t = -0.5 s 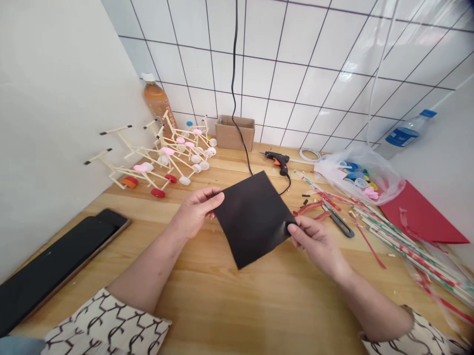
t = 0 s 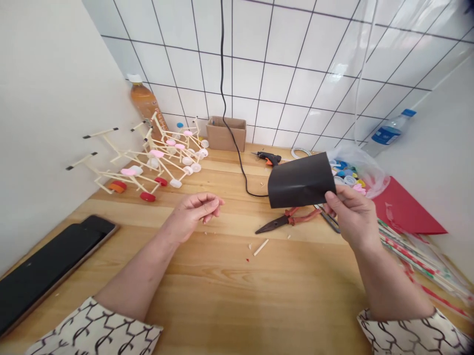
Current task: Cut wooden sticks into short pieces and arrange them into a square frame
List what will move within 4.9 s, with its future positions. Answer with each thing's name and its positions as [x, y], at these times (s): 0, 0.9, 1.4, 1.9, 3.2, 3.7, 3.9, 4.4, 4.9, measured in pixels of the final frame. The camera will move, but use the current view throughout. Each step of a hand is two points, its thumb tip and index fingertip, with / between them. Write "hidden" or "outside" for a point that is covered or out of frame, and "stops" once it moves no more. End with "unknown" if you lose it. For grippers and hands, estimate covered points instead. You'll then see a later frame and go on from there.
black paper sheet: [301, 181] hidden hidden hidden [397, 184] stops

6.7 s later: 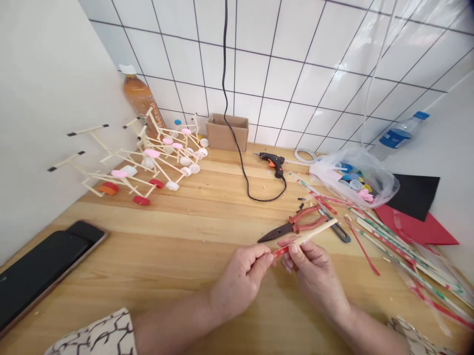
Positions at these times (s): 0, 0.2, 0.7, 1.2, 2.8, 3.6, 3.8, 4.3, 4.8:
pair of wooden chopsticks: [300, 241] [300, 239] [278, 252] [281, 258] [326, 219] [302, 222] [301, 224] stops
left hand: [278, 254]/[273, 275] [277, 254]/[273, 273] [282, 263]/[292, 268] [277, 264]/[268, 283] [137, 331]/[149, 313] [263, 219]/[267, 218] [263, 221]/[267, 225] [264, 223]/[268, 226] [264, 225]/[265, 239]
right hand: [291, 246]/[281, 248] [294, 243]/[283, 245] [289, 256]/[282, 278] [304, 239]/[290, 247] [357, 199]/[355, 208] [341, 208]/[336, 211] stops

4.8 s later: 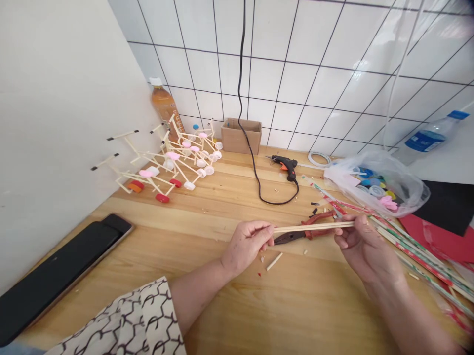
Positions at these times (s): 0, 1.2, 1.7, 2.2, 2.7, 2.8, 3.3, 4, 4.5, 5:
pair of wooden chopsticks: [311, 228] [310, 223] [303, 224] [299, 252] [303, 283] [310, 298] [310, 288] [294, 291] [288, 294] [290, 261]
left hand: [275, 228]/[276, 242] [268, 224]/[266, 236] [263, 219]/[261, 231] [269, 234]/[271, 243] [279, 252]/[279, 264] [280, 254]/[280, 266] [285, 241]/[285, 235] [302, 257]/[299, 260] [300, 257]/[296, 263] [285, 268]/[277, 285]
right hand: [356, 217]/[349, 218] [359, 218]/[348, 215] [341, 223]/[341, 225] [311, 261]/[309, 269] [298, 285]/[310, 305] [295, 284]/[311, 306] [300, 262]/[311, 285] [291, 267]/[288, 284] [286, 271]/[289, 290] [309, 261]/[302, 260]

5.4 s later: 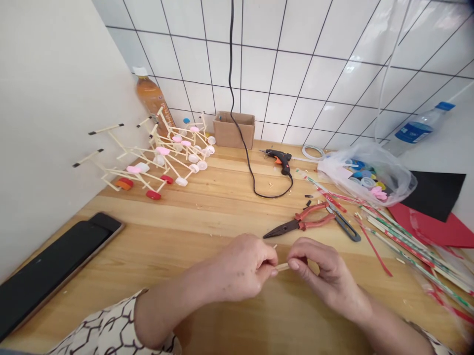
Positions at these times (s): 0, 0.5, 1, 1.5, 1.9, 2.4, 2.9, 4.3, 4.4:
pair of wooden chopsticks: [280, 268] [219, 266] [281, 201] [288, 222] [303, 252] [308, 254] [318, 265] [289, 234] [276, 222]
left hand: [276, 270]/[270, 282] [265, 280]/[264, 295] [282, 247]/[282, 248] [292, 253]/[293, 260] [299, 266]/[293, 272] [300, 267]/[292, 273] [301, 271]/[292, 276] [292, 258]/[291, 263] [287, 250]/[289, 256]
right hand: [291, 262]/[290, 270] [281, 279]/[282, 294] [290, 245]/[291, 256] [281, 265]/[279, 271] [286, 263]/[281, 276] [284, 264]/[282, 278] [285, 266]/[287, 282] [283, 262]/[283, 273] [283, 261]/[281, 269]

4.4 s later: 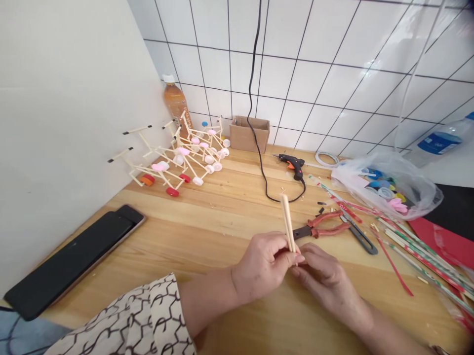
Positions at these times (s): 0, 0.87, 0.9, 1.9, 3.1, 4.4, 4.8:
pair of wooden chopsticks: [289, 227] [280, 219] [278, 221] [291, 251] [294, 249] [292, 249] [245, 247]
left hand: [300, 255]/[302, 262] [298, 248]/[295, 258] [300, 253]/[297, 259] [286, 251]/[281, 260] [292, 252]/[288, 263] [289, 250]/[286, 263] [280, 268]/[284, 276]
right hand: [295, 267]/[292, 275] [313, 246]/[312, 257] [313, 246]/[312, 256] [315, 256]/[311, 265] [315, 247]/[313, 258] [316, 245]/[311, 244] [304, 267]/[301, 278]

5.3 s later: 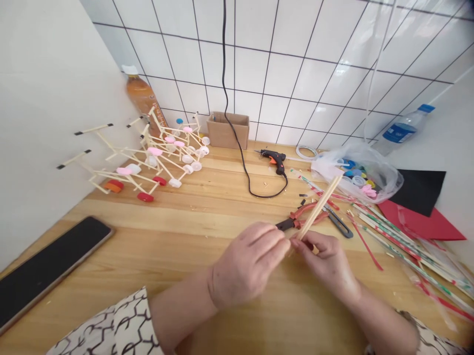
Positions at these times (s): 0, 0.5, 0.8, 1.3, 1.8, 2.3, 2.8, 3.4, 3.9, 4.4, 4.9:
pair of wooden chopsticks: [318, 209] [312, 232] [320, 249] [313, 260] [310, 258] [305, 249] [308, 219] [311, 241] [312, 235] [328, 220] [327, 227]
left hand: [279, 257]/[291, 246] [272, 248]/[277, 254] [280, 257]/[288, 257] [277, 257]/[278, 267] [275, 258]/[276, 267] [275, 258]/[278, 264] [288, 278]/[304, 269] [273, 246]/[281, 244] [276, 249]/[282, 249] [287, 260]/[292, 264] [275, 250]/[272, 265]
right hand: [292, 241]/[292, 255] [285, 254]/[283, 263] [285, 259]/[282, 270] [284, 261]/[279, 270] [282, 259]/[278, 269] [281, 257]/[278, 267] [288, 254]/[288, 268] [287, 254]/[283, 262] [287, 252]/[282, 257] [291, 250]/[290, 258] [283, 250]/[288, 270]

